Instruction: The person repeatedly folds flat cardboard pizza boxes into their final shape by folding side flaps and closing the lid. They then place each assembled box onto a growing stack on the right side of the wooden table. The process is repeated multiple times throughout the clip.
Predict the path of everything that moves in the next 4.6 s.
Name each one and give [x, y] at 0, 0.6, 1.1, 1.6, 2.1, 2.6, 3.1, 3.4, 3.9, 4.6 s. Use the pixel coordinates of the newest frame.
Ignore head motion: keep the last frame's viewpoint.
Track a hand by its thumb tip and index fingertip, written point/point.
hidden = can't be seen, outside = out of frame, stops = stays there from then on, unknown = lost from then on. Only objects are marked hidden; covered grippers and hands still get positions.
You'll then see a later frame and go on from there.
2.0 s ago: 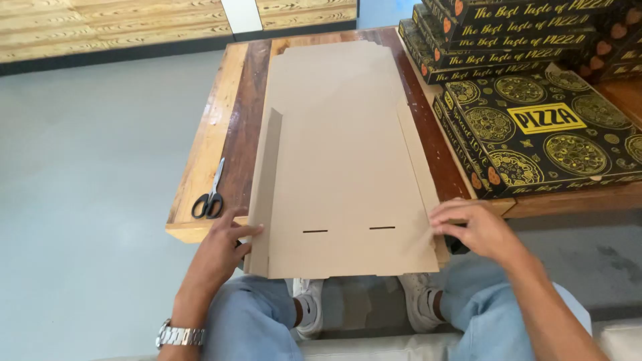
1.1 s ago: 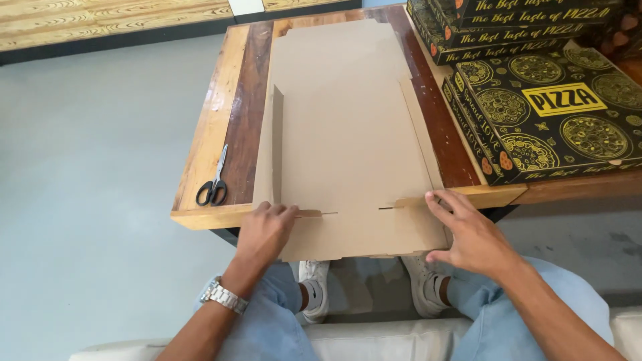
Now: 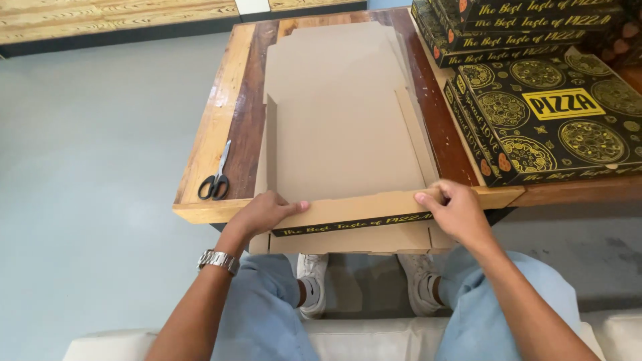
cardboard pizza box: [343, 140] [346, 134] [347, 159] [351, 164] [354, 167] [356, 157] [356, 140] [352, 140] [356, 146] [355, 150]
left hand: [304, 208]/[291, 222] [356, 230]/[336, 221] [352, 246]/[339, 251] [277, 151]/[273, 140] [280, 143]/[281, 149] [285, 138]/[277, 137] [279, 119]/[268, 104] [281, 122]/[270, 91] [255, 100]/[243, 104] [279, 145]/[269, 133]
right hand: [423, 195]/[426, 199] [370, 228]/[387, 222] [384, 231]/[387, 234] [419, 140]/[413, 123] [422, 125]/[426, 118] [425, 129]/[436, 123] [427, 107]/[432, 93] [426, 102]/[433, 82] [424, 92]/[440, 72] [413, 132]/[422, 116]

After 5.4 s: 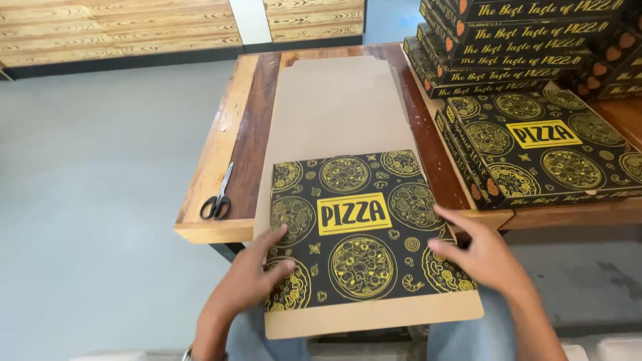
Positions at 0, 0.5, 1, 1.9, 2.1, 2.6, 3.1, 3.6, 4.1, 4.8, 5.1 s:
cardboard pizza box: [356, 233] [356, 223] [351, 210] [368, 203] [440, 182] [559, 123] [544, 122] stops
cardboard pizza box: [336, 112] [336, 112] [336, 112] [336, 112] [336, 112] [342, 157] [334, 156] [336, 154] [341, 164] [337, 172] [339, 173]
left hand: [291, 263]/[286, 227] [302, 325]/[286, 249] [296, 283]/[286, 243] [316, 261]/[311, 245] [367, 279]/[370, 245] [284, 185]/[260, 183] [272, 192]/[257, 194] [263, 183]/[257, 187] [271, 198]/[263, 197] [253, 267]/[265, 250] [283, 247]/[281, 247]
right hand: [428, 245]/[434, 205] [439, 312]/[433, 233] [426, 278]/[432, 232] [453, 249]/[471, 246] [477, 262]/[475, 268] [596, 163]/[625, 165] [422, 184]/[426, 183] [416, 180]/[427, 181] [417, 188]/[423, 182] [449, 256]/[434, 248] [413, 243]/[415, 234]

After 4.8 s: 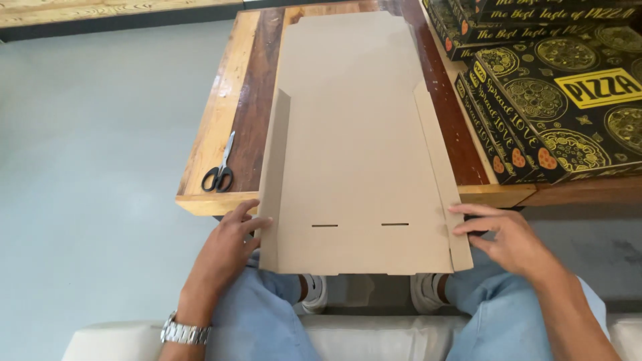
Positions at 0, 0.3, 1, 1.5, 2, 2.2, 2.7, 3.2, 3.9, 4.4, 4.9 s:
cardboard pizza box: [354, 140] [355, 143] [356, 145] [358, 129] [358, 125] [357, 129] [358, 142] [363, 141] [357, 141] [361, 129] [359, 125]
left hand: [256, 244]/[269, 226] [288, 224]/[286, 224] [293, 276]/[286, 223] [297, 206]/[284, 215] [347, 232]/[328, 217] [349, 240]/[328, 236] [316, 174]/[308, 158] [284, 131]/[293, 122] [282, 122]/[281, 118] [280, 115]/[273, 92] [288, 117]/[285, 95]
right hand: [468, 239]/[452, 230] [428, 224]/[431, 215] [433, 272]/[431, 226] [424, 204]/[434, 216] [373, 229]/[385, 221] [376, 238]/[390, 238] [425, 140]/[421, 131] [428, 126]/[432, 111] [431, 114]/[432, 106] [430, 108]/[433, 89] [420, 105]/[428, 85]

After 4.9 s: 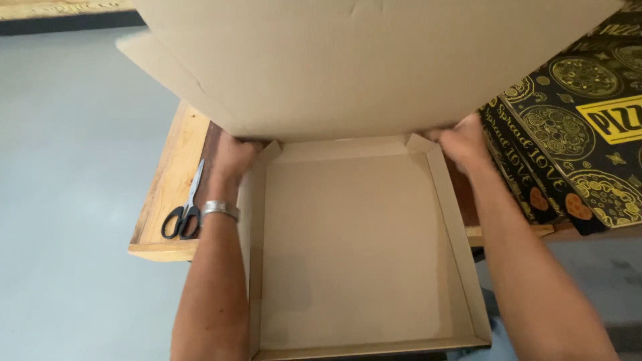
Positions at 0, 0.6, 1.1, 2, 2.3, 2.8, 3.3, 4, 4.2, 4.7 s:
cardboard pizza box: [351, 160] [351, 159] [346, 166] [366, 251] [367, 252] [366, 230] [359, 213] [451, 198] [619, 119] outside
cardboard pizza box: hidden hidden hidden [355, 120] [355, 120] [355, 120] [355, 120] [355, 120] [355, 120] [345, 168]
left hand: [268, 148]/[263, 121] [240, 111]/[222, 105] [271, 155]/[254, 135] [237, 248]/[272, 235] outside/[275, 303] [288, 350]/[278, 291] [302, 308]/[286, 269] outside/[384, 313] [414, 344]/[387, 259] [271, 209]/[242, 205]
right hand: [421, 133]/[429, 110] [450, 94]/[468, 71] [414, 147]/[431, 122] [480, 207]/[456, 196] outside/[480, 269] [463, 334]/[479, 262] [465, 296]/[456, 254] [549, 345]/[578, 319] outside outside

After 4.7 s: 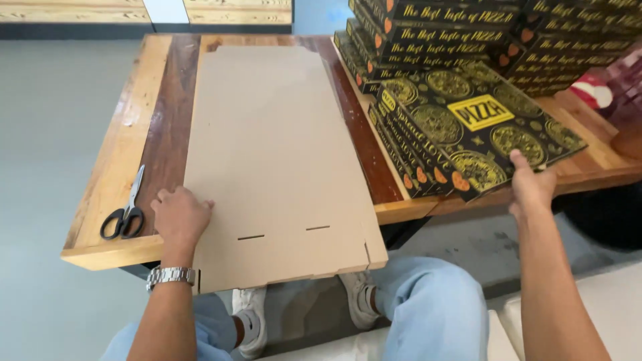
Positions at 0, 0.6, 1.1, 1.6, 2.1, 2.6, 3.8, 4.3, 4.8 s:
cardboard pizza box: [481, 120] [459, 111] stops
cardboard pizza box: [276, 160] [279, 162] [279, 162] [287, 167] [285, 169] [280, 164] [283, 152] [284, 150] [282, 165]
left hand: [211, 200]/[182, 198] [204, 207]/[182, 206] [198, 198]/[183, 200] [213, 214]/[209, 203] [169, 282]/[200, 248] [227, 246]/[229, 246] [241, 223]/[227, 235] [293, 243]/[267, 231] [294, 273]/[272, 272]
right hand: [515, 152]/[532, 158] [357, 189]/[366, 177] [361, 188]/[371, 184] [364, 196]/[363, 188] [392, 254]/[381, 253] [352, 228]/[355, 225] [351, 207]/[361, 219] [306, 234]/[319, 225] [307, 268]/[329, 266]

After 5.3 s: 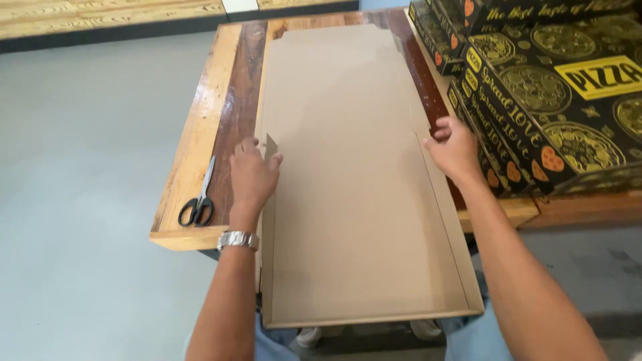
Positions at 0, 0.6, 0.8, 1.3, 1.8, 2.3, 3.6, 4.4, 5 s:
cardboard pizza box: [349, 170] [354, 180] [354, 181] [352, 167] [354, 154] [349, 158] [354, 157] [361, 196] [359, 242]
left hand: [278, 156]/[258, 144] [278, 153]/[279, 159] [275, 152]/[273, 154] [273, 147]/[267, 142] [274, 142]/[272, 122] [242, 100]/[221, 97] [270, 133]/[259, 136] [263, 186]/[260, 178] [269, 334]/[272, 262]
right hand: [424, 142]/[437, 124] [428, 142]/[428, 136] [429, 138]/[433, 133] [426, 135]/[434, 117] [428, 128]/[431, 112] [447, 80]/[466, 92] [434, 136]/[441, 120] [430, 176]/[443, 163] [471, 320]/[459, 240]

